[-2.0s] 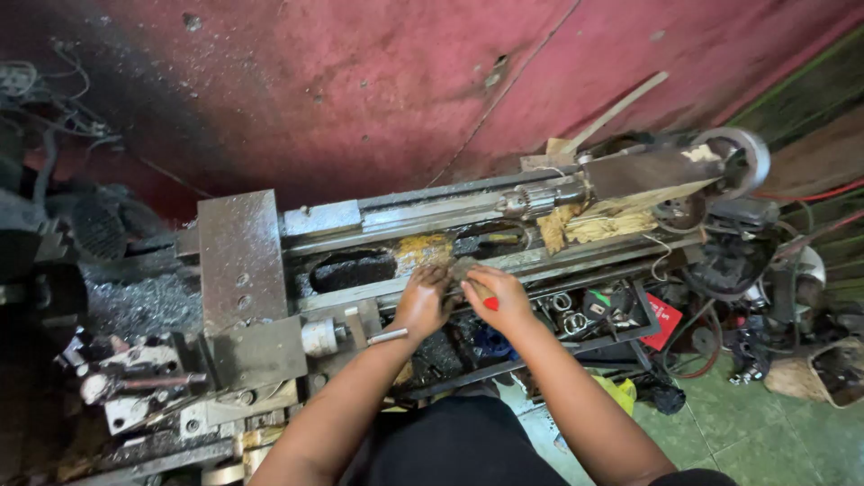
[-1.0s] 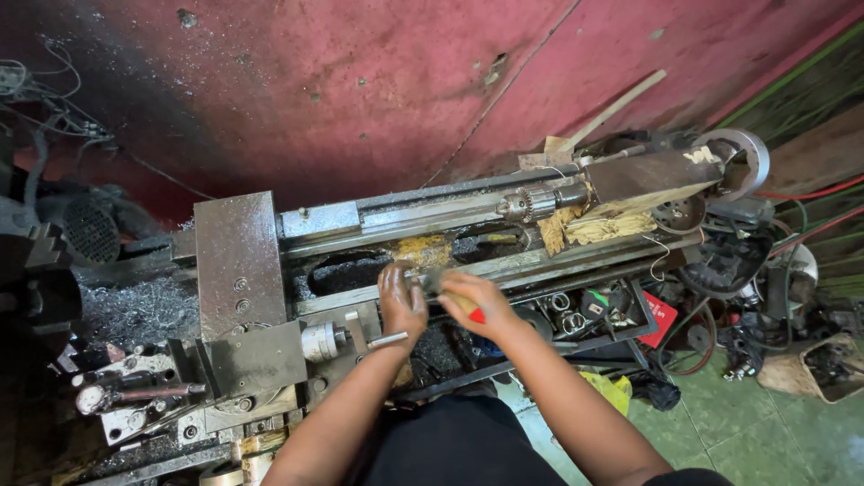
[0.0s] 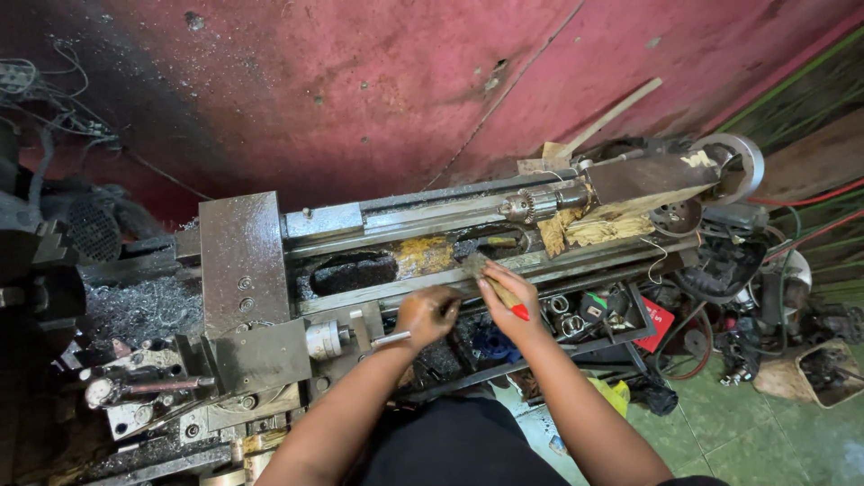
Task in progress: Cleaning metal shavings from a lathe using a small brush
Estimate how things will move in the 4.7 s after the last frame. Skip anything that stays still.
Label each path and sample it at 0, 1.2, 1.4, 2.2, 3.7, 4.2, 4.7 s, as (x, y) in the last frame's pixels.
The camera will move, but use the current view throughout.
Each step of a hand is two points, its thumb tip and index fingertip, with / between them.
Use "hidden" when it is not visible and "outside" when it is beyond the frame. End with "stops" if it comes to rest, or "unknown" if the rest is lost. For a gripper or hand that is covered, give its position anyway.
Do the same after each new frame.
small paintbrush with red-tipped wooden handle: (498, 288) (532, 285) (529, 279) (523, 291) (540, 284) (550, 285) (529, 286)
left hand: (459, 308)/(461, 300) (485, 298)/(496, 274) (490, 307)/(499, 297) (478, 282)/(464, 254) (521, 289)/(515, 260) (520, 308)/(522, 266) (493, 292)/(489, 290)
right hand: (481, 282)/(482, 274) (514, 276)/(518, 272) (513, 271)/(518, 264) (509, 286)/(513, 277) (521, 274)/(528, 266) (536, 273)/(543, 265) (514, 279)/(520, 271)

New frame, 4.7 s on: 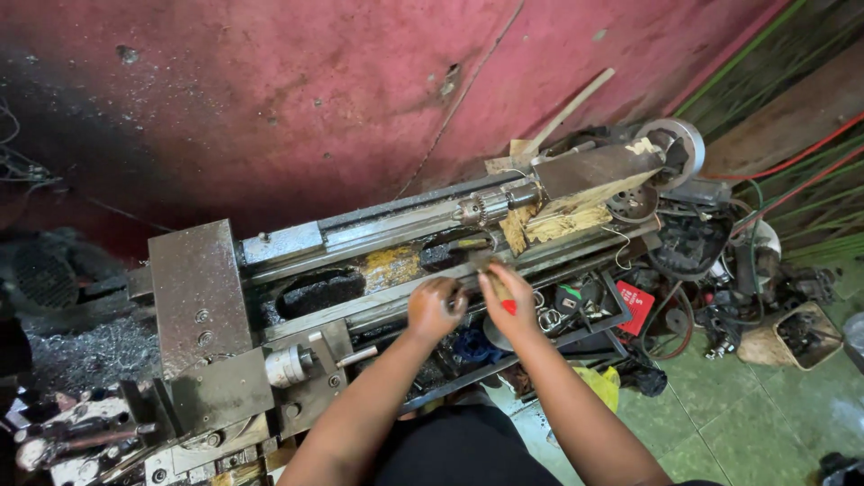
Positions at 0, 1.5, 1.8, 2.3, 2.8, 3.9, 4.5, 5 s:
small paintbrush with red-tipped wooden handle: (495, 285) (452, 292) (444, 304) (470, 294) (478, 277) (511, 271) (503, 275) (516, 274)
left hand: (463, 295)/(459, 293) (435, 313)/(429, 302) (419, 304)/(415, 294) (452, 305)/(434, 271) (441, 311)/(441, 301) (475, 314)/(478, 287) (464, 298)/(454, 273) (496, 298)/(479, 251)
right hand: (481, 280)/(486, 271) (433, 292)/(435, 282) (435, 306)/(435, 293) (454, 290)/(460, 279) (458, 275)/(459, 266) (498, 265)/(503, 256) (483, 269)/(494, 264) (499, 268)/(510, 265)

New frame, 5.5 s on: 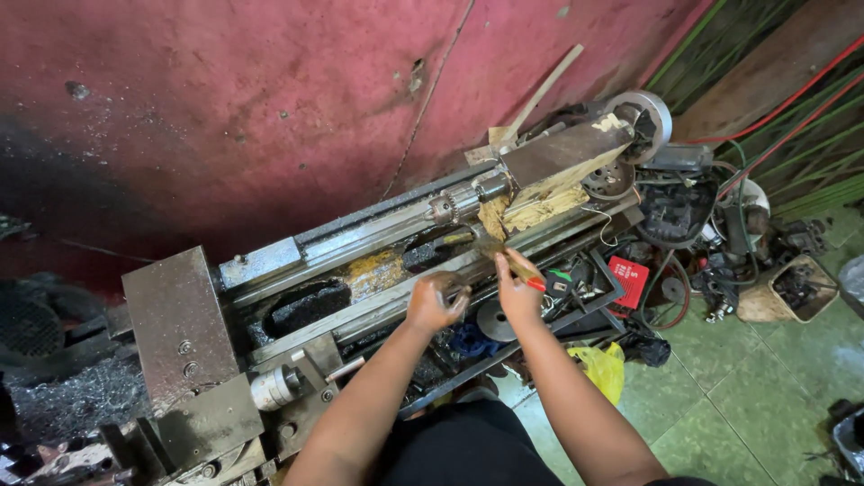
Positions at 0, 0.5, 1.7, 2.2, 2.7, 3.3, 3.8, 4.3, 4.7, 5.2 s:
small paintbrush with red-tipped wooden handle: (512, 262) (467, 281) (446, 289) (421, 298) (440, 292) (405, 312) (433, 293) (431, 291) (400, 319) (432, 302)
left hand: (467, 296)/(465, 290) (432, 294)/(423, 268) (400, 308)/(387, 289) (403, 310)/(379, 276) (411, 323)/(412, 308) (384, 318)/(366, 285) (401, 311)/(382, 286) (398, 316)/(396, 300) (360, 301)/(360, 284) (406, 317)/(400, 299)
right hand: (497, 257)/(507, 251) (452, 278)/(459, 270) (424, 292)/(431, 284) (399, 302)/(404, 291) (419, 300)/(421, 284) (394, 317)/(389, 306) (420, 295)/(418, 281) (417, 292)/(417, 281) (389, 324)/(383, 312) (416, 300)/(415, 289)

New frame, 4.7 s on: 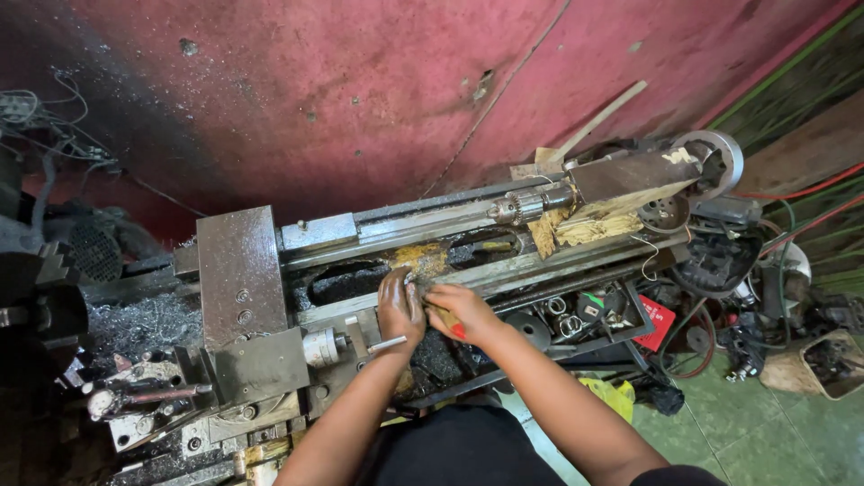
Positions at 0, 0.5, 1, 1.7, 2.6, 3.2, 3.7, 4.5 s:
small paintbrush with red-tipped wooden handle: (440, 311) (474, 300) (463, 302) (504, 295) (451, 312) (485, 302) (486, 298) (506, 293)
left hand: (407, 286)/(409, 269) (446, 311)/(442, 292) (440, 307)/(434, 285) (468, 309)/(462, 280) (421, 285)/(420, 274) (454, 303)/(450, 287) (457, 313)/(455, 299) (478, 311)/(469, 272)
right hand: (429, 313)/(424, 301) (460, 296)/(460, 284) (450, 302)/(448, 293) (493, 293)/(494, 281) (438, 313)/(433, 301) (473, 302)/(474, 289) (474, 295)/(474, 285) (493, 292)/(495, 280)

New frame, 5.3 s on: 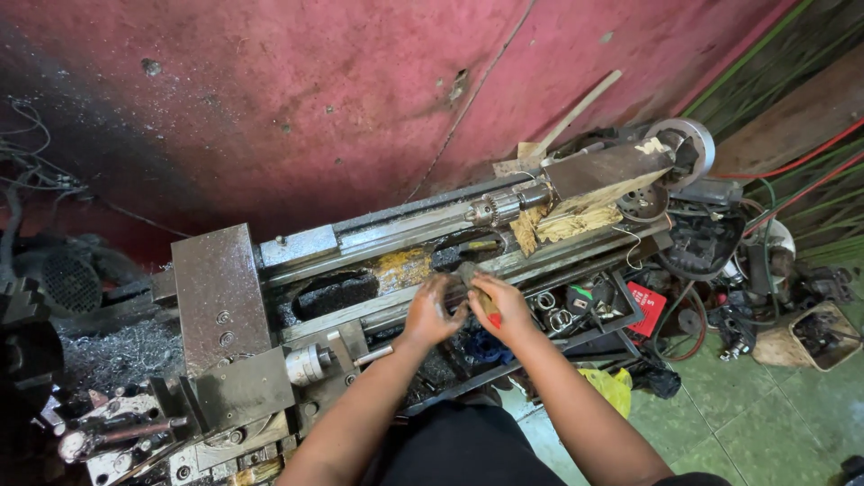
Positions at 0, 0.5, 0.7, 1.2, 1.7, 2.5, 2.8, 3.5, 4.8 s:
small paintbrush with red-tipped wooden handle: (482, 294) (517, 290) (517, 289) (504, 288) (523, 286) (507, 287) (506, 283) (517, 285) (442, 308)
left hand: (465, 307)/(458, 282) (476, 301)/(487, 276) (479, 298)/(491, 293) (482, 292)/(479, 273) (485, 295)/(493, 279) (493, 296)/(493, 270) (490, 291)/(482, 252) (478, 301)/(481, 295) (401, 294)/(402, 288)
right hand: (471, 296)/(472, 287) (506, 282)/(508, 273) (504, 282)/(506, 273) (491, 286)/(494, 277) (512, 276)/(515, 267) (494, 287)/(496, 277) (493, 282)/(494, 272) (506, 278)/(509, 268) (422, 308)/(419, 296)

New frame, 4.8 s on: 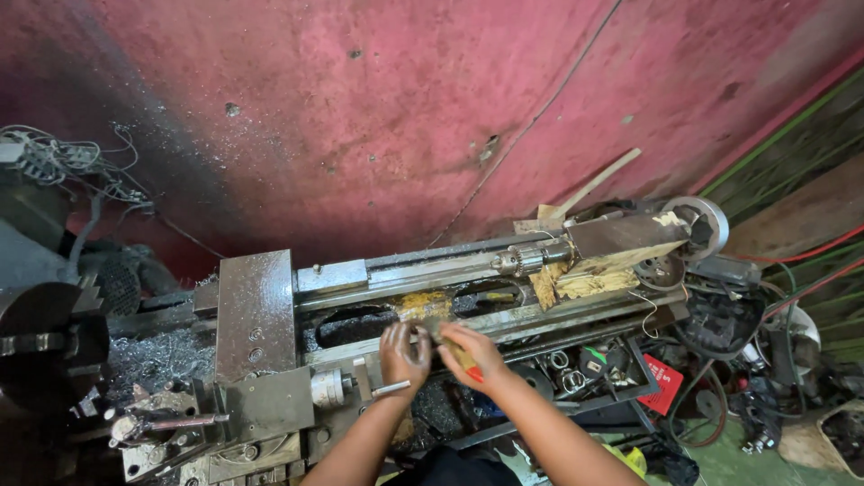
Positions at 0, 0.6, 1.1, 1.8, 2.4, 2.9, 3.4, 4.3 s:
small paintbrush with red-tipped wooden handle: (459, 352) (475, 348) (480, 349) (482, 348) (501, 345) (497, 346) (521, 347) (518, 339)
left hand: (421, 334)/(423, 328) (453, 355)/(439, 323) (459, 355)/(452, 347) (451, 350)/(441, 322) (482, 364)/(476, 332) (485, 362)/(474, 307) (489, 345)/(504, 333) (507, 346)/(493, 305)
right hand: (439, 350)/(438, 338) (461, 348)/(459, 331) (464, 347)/(463, 330) (467, 346)/(465, 330) (489, 341)/(488, 325) (485, 345)/(486, 328) (513, 341)/(514, 326) (512, 337)/(510, 323)

